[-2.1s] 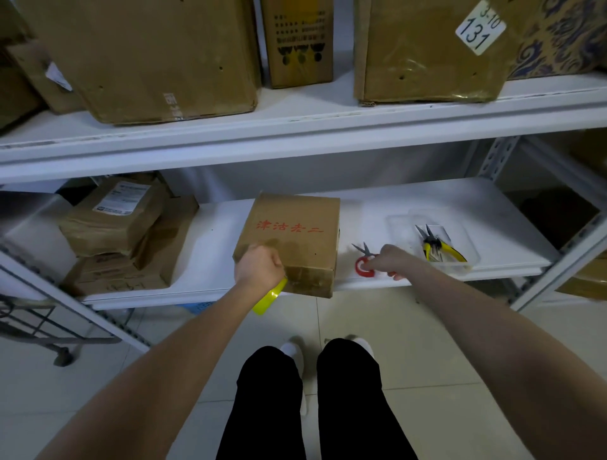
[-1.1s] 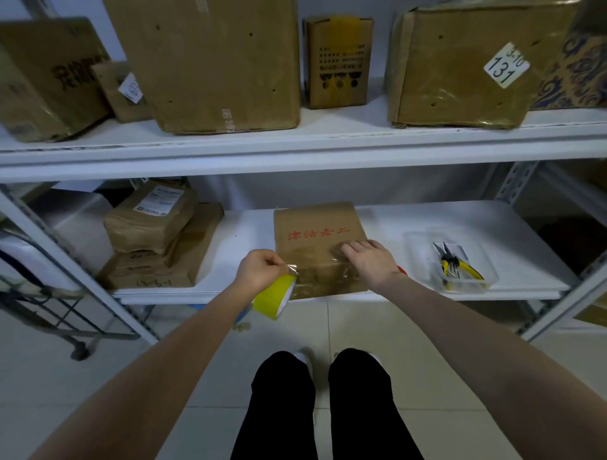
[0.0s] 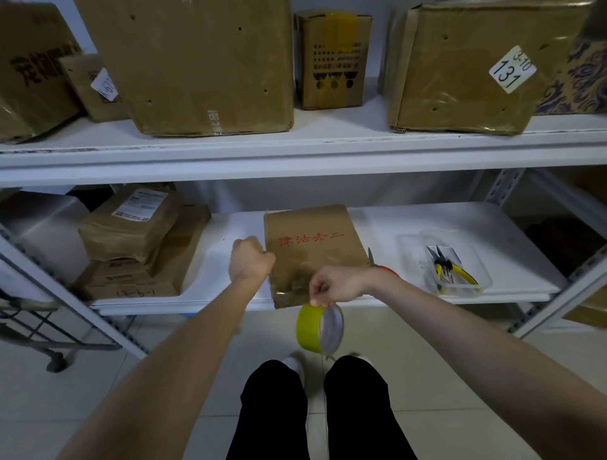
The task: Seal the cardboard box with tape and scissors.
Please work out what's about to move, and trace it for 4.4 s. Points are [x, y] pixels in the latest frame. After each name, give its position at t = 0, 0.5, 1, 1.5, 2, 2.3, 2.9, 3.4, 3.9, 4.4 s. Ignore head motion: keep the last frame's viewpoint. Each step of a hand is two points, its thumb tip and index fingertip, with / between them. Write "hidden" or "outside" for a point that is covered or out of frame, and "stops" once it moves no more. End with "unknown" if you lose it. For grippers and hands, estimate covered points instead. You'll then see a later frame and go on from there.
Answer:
cardboard box with red Chinese characters: [313, 250] [308, 249] [326, 253] stops
yellow roll of clear tape: [320, 329] [332, 309] [359, 324] [322, 307] [294, 301] [295, 293] [292, 303] [281, 306] [287, 311] [296, 313]
left hand: [264, 257]/[265, 257] [303, 278]/[294, 267] [320, 299]/[315, 272] [321, 272]/[321, 283] [310, 270]/[301, 268] [316, 267]/[303, 270] [309, 272]/[307, 257] [300, 279]/[316, 263] [302, 282]/[315, 270] [310, 287]/[318, 288]
right hand: [312, 300]/[319, 304] [323, 284]/[324, 286] [362, 293]/[368, 298] [330, 279]/[330, 283] [326, 246]/[328, 253] [327, 243]/[328, 249] [336, 236]/[345, 249] [334, 247]/[341, 257] [341, 243]/[343, 247] [324, 258]/[324, 251]

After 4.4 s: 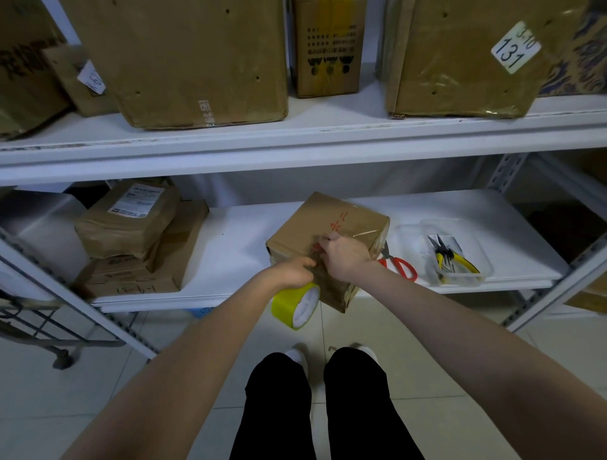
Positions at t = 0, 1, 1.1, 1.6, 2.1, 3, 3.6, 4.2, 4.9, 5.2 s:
yellow roll of clear tape: [296, 305] [294, 308] [295, 310] [290, 312] [296, 310] [311, 310] [291, 305] [288, 297] [294, 299] [293, 302]
red-handled scissors: [393, 263] [386, 264] [386, 264] [389, 267] [420, 294] [368, 305] [361, 300] [432, 304] [390, 264] [400, 263]
left hand: [309, 280]/[318, 281] [306, 280]/[302, 278] [307, 281]/[305, 279] [302, 282]/[299, 283] [308, 284]/[301, 280] [322, 281]/[320, 282] [299, 285]/[303, 287] [300, 279]/[302, 273] [311, 276]/[311, 277] [311, 278]/[308, 277]
right hand: [324, 250]/[323, 243] [392, 262]/[402, 254] [388, 265]/[405, 264] [388, 276]/[397, 271] [390, 281]/[414, 301] [342, 285]/[364, 312] [334, 290]/[363, 305] [412, 315]/[437, 312] [379, 252]/[388, 249] [323, 271]/[315, 255]

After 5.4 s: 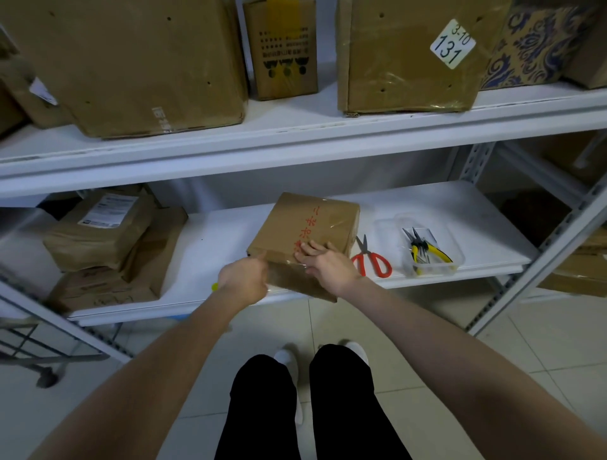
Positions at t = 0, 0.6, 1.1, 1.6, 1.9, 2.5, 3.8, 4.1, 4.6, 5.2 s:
yellow roll of clear tape: [226, 288] [247, 297] [237, 304] [242, 296] [247, 292] [257, 255] [207, 288] [185, 267] [189, 270] [199, 276]
left hand: [260, 279]/[263, 272] [260, 269]/[258, 271] [250, 274]/[251, 275] [251, 264]/[250, 267] [252, 256]/[255, 260] [257, 248]/[239, 219] [222, 262]/[241, 246] [226, 253]/[263, 236] [233, 258]/[264, 240] [233, 261]/[266, 244]
right hand: [308, 266]/[295, 249] [312, 256]/[304, 242] [320, 250]/[304, 241] [310, 275]/[294, 274] [290, 247]/[283, 252] [276, 225]/[276, 231] [287, 227]/[294, 227] [283, 230]/[291, 229] [283, 231]/[296, 231] [267, 246]/[278, 240]

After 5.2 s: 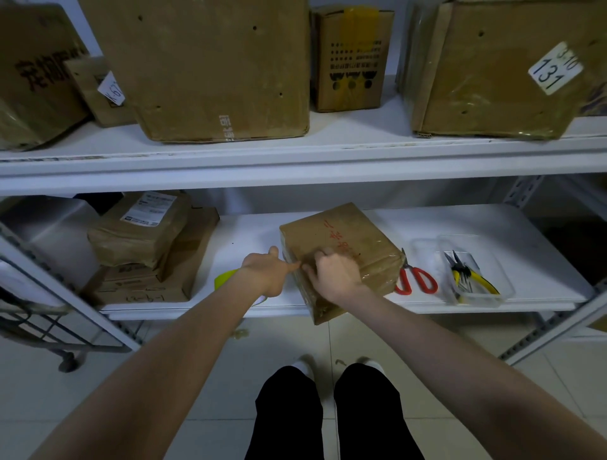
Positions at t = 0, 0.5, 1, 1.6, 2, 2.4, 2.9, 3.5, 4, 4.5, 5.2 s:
yellow roll of clear tape: [237, 285] [270, 315] [294, 342] [301, 340] [297, 342] [294, 333] [293, 340] [292, 340] [289, 341] [269, 324] [292, 316]
red-handled scissors: [412, 275] [412, 275] [412, 275] [408, 272] [410, 270] [408, 288] [441, 345] [371, 335] [359, 323] [365, 325] [443, 332]
left hand: [273, 274]/[305, 257] [284, 284]/[285, 278] [306, 319]/[312, 312] [311, 305]/[313, 306] [311, 300]/[315, 307] [307, 293]/[311, 300] [310, 304]/[312, 307] [311, 305]/[312, 305] [315, 306]/[316, 304] [285, 301]/[284, 289] [315, 287]/[317, 291]
right hand: [307, 260]/[317, 254] [321, 281]/[326, 244] [319, 276]/[331, 256] [411, 275]/[422, 274] [407, 275]/[427, 278] [406, 290]/[418, 294] [425, 321]/[433, 351] [352, 305]/[367, 341] [335, 300]/[360, 326] [339, 308]/[369, 323] [421, 339]/[447, 331]

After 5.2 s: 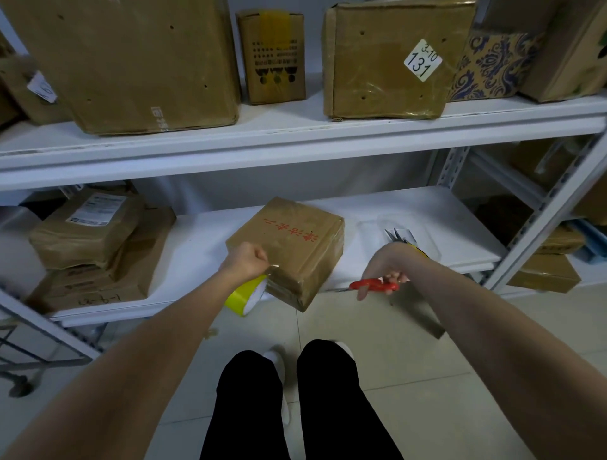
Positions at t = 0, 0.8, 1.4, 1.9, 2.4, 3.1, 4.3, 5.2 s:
yellow roll of clear tape: [245, 294] [230, 295] [229, 293] [233, 284] [246, 266] [218, 249] stops
red-handled scissors: [368, 285] [339, 249] stops
left hand: [266, 266]/[267, 269] [242, 264]/[244, 264] [240, 260]/[243, 260] [248, 250]/[251, 251] [257, 229]/[235, 223] [234, 221]/[225, 230] [258, 235]/[274, 231] [253, 248]/[265, 251]
right hand: [359, 299]/[379, 290] [270, 253]/[275, 252] [308, 255]/[283, 247] [256, 230]/[260, 249] [264, 204]/[267, 210] [278, 206]/[279, 211] [281, 229]/[284, 235] [279, 241]/[274, 224]

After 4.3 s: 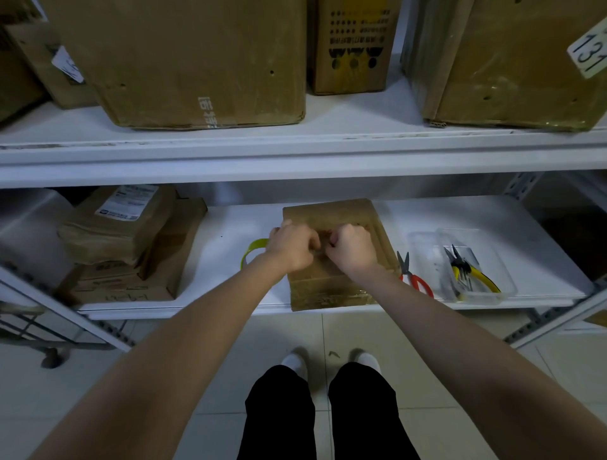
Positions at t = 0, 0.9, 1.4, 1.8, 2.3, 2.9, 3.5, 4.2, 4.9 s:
cardboard box with red Chinese characters: [338, 252] [338, 252] [338, 252] [338, 252] [338, 252] [339, 250] [318, 241] [317, 240] [322, 242]
yellow roll of clear tape: [257, 256] [256, 256] [257, 257] [255, 259] [257, 258] [271, 274] [288, 321] [302, 314] [296, 315]
left hand: [303, 248]/[320, 244] [296, 265]/[309, 266] [296, 266]/[311, 271] [294, 265]/[301, 279] [295, 269]/[307, 275] [281, 267]/[267, 265] [300, 293]/[291, 293] [312, 288]/[307, 289] [306, 284]/[302, 281]
right hand: [329, 242]/[331, 250] [326, 257]/[319, 234] [324, 262]/[315, 254] [332, 251]/[327, 230] [325, 262]/[324, 239] [295, 288]/[306, 256] [331, 275]/[318, 249] [316, 264]/[321, 249] [393, 284]/[403, 289]

